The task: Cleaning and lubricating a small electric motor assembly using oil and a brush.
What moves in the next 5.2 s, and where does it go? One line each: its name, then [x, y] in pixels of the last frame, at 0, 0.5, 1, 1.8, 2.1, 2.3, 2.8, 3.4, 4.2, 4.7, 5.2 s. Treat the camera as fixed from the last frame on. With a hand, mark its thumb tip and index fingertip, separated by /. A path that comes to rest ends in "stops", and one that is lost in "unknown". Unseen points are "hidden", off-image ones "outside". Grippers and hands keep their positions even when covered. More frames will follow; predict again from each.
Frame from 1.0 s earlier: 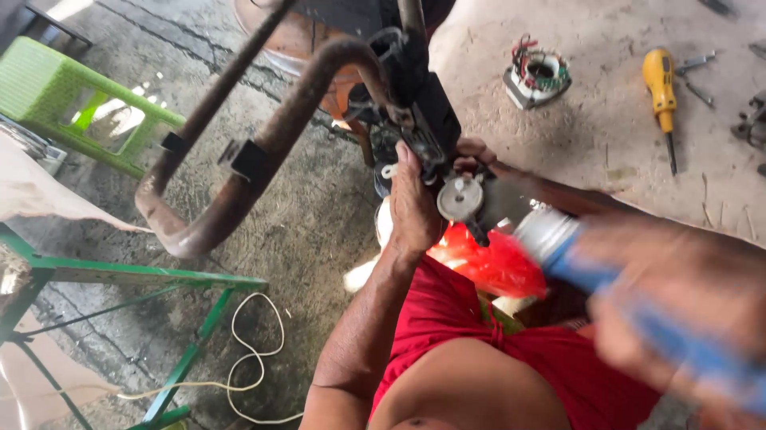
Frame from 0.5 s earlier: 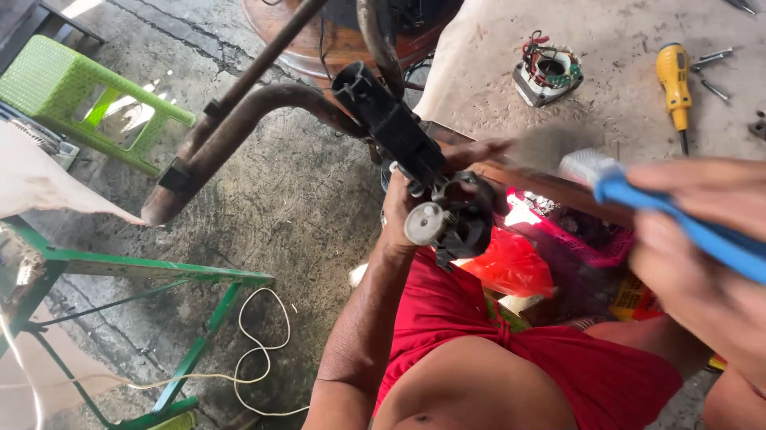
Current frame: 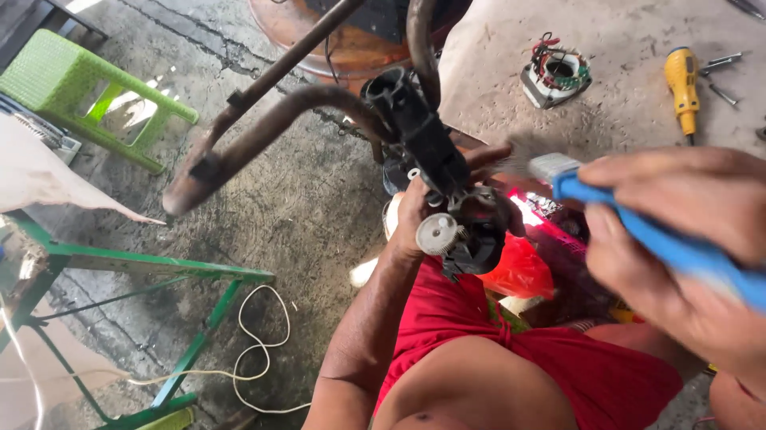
black fan motor assembly with metal tube stand: [429, 146] [425, 122] [445, 99] [439, 102] [419, 112] [384, 107] [359, 124] [380, 126] [380, 143] [389, 143] [394, 142]
blue-handled paintbrush: [592, 197] [584, 220] [591, 214] [484, 246] [499, 281] [503, 249] [512, 263] [547, 260] [576, 244] [525, 263] [538, 240]
left hand: [454, 189]/[516, 146] [452, 163]/[499, 123] [434, 157]/[501, 166] [397, 148]/[449, 132] [403, 149]/[440, 126] [384, 146]/[442, 126] [361, 156]/[416, 132] [365, 144]/[434, 140] [369, 160]/[450, 158] [377, 163]/[450, 162] [379, 163]/[450, 168]
right hand: [577, 228]/[571, 223] [603, 214]/[634, 191] [607, 203]/[630, 184] [495, 267]/[493, 239] [520, 284]/[511, 269] [509, 278]/[521, 260] [504, 277]/[518, 264] [535, 276]/[546, 262] [551, 275]/[573, 266] [535, 309]/[530, 290] [542, 244]/[549, 232]

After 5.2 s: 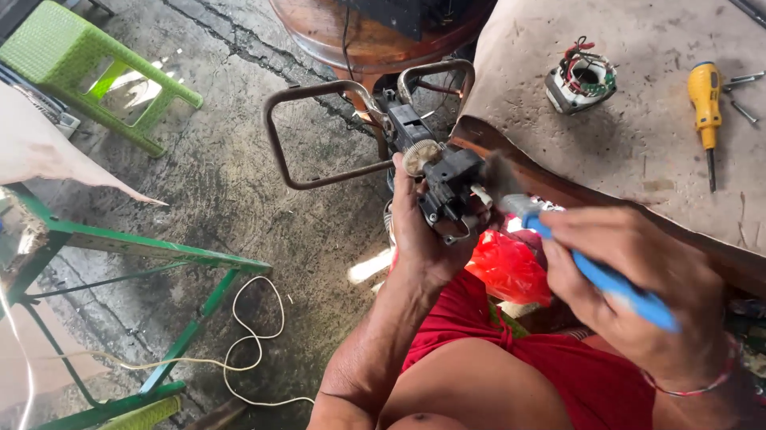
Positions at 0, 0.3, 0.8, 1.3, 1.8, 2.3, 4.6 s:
black fan motor assembly with metal tube stand: [414, 136] [405, 137] [405, 134] [413, 145] [411, 143] [401, 143] [387, 205]
blue-handled paintbrush: [563, 242] [601, 243] [551, 272] [547, 291] [578, 277] [629, 269] [671, 233]
left hand: [397, 157]/[469, 166] [393, 155]/[454, 159] [393, 161]/[457, 156] [402, 161]/[465, 162] [401, 156]/[464, 153] [396, 159]/[468, 161] [427, 202]/[461, 178]
right hand: [566, 246]/[574, 235] [592, 252]/[590, 238] [537, 296]/[558, 284] [545, 300]/[561, 293] [575, 291]/[597, 278] [643, 272]/[631, 259] [695, 340]/[671, 272]

